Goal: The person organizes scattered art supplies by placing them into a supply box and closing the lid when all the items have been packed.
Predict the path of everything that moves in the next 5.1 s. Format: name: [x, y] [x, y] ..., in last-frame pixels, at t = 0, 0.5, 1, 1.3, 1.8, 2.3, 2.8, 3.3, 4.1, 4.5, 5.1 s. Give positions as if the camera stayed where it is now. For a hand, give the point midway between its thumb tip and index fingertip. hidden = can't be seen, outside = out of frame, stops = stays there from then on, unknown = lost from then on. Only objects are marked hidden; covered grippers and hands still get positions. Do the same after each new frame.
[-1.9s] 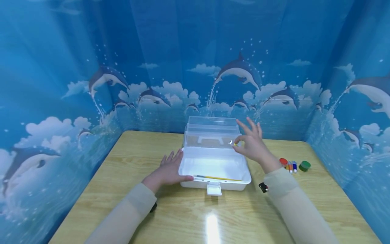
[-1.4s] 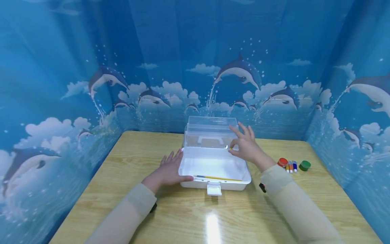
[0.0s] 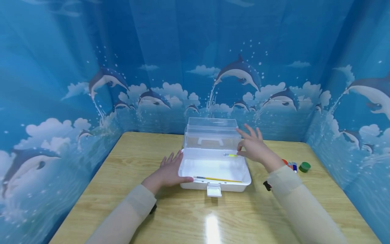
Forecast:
right hand: [238, 155] [248, 155] [258, 157] [265, 157] [280, 158] [289, 165] [291, 169] stops

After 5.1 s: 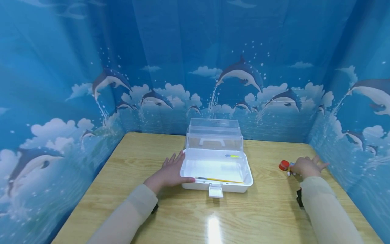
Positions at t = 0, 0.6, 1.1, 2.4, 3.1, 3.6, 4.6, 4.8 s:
red paint tube: [292, 166] [293, 165] [296, 160] [272, 136] [248, 133] [233, 137] [218, 151] [218, 153]
right hand: [295, 173] [296, 171] [299, 167] [275, 147] [253, 143] [238, 145] [224, 155] [223, 155]

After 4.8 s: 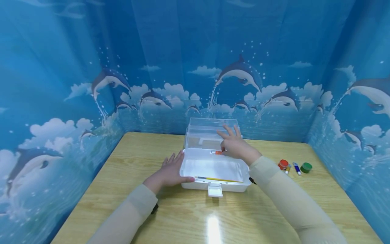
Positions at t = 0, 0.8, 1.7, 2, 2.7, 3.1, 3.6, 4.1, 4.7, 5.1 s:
right hand: [223, 155] [225, 155] [234, 154] [238, 153] [252, 155] [263, 159] [275, 163] [284, 167] [288, 171] [290, 173]

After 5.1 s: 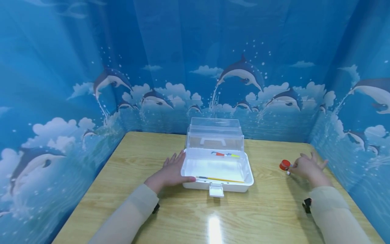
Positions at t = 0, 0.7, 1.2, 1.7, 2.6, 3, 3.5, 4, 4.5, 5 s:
ochre paint tube: [289, 171] [290, 170] [291, 169] [291, 168] [293, 164] [292, 157] [285, 148] [270, 142] [252, 138] [239, 138]
right hand: [292, 173] [291, 174] [294, 175] [292, 175] [298, 168] [295, 161] [287, 154] [274, 150] [257, 146] [244, 145]

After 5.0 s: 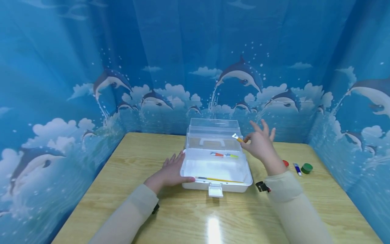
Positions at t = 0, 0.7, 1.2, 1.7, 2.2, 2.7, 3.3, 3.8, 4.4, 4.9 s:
ochre paint tube: [238, 138] [221, 140] [211, 144] [207, 148] [205, 153] stops
right hand: [243, 145] [225, 146] [216, 149] [210, 152] [208, 155] [210, 155] [215, 152] [223, 150] [239, 150] [256, 155]

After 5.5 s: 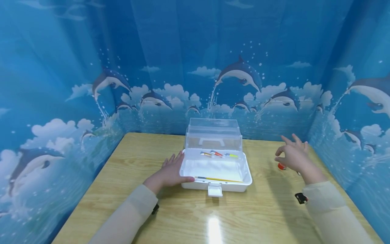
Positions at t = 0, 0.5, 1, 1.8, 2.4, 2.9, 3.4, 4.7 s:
blue paint tube: [299, 173] [299, 173] [299, 173] hidden hidden [292, 164] [292, 163] [278, 135]
right hand: [276, 160] [288, 165] [294, 168] [295, 173] [296, 172] [296, 172] [298, 168] [281, 145]

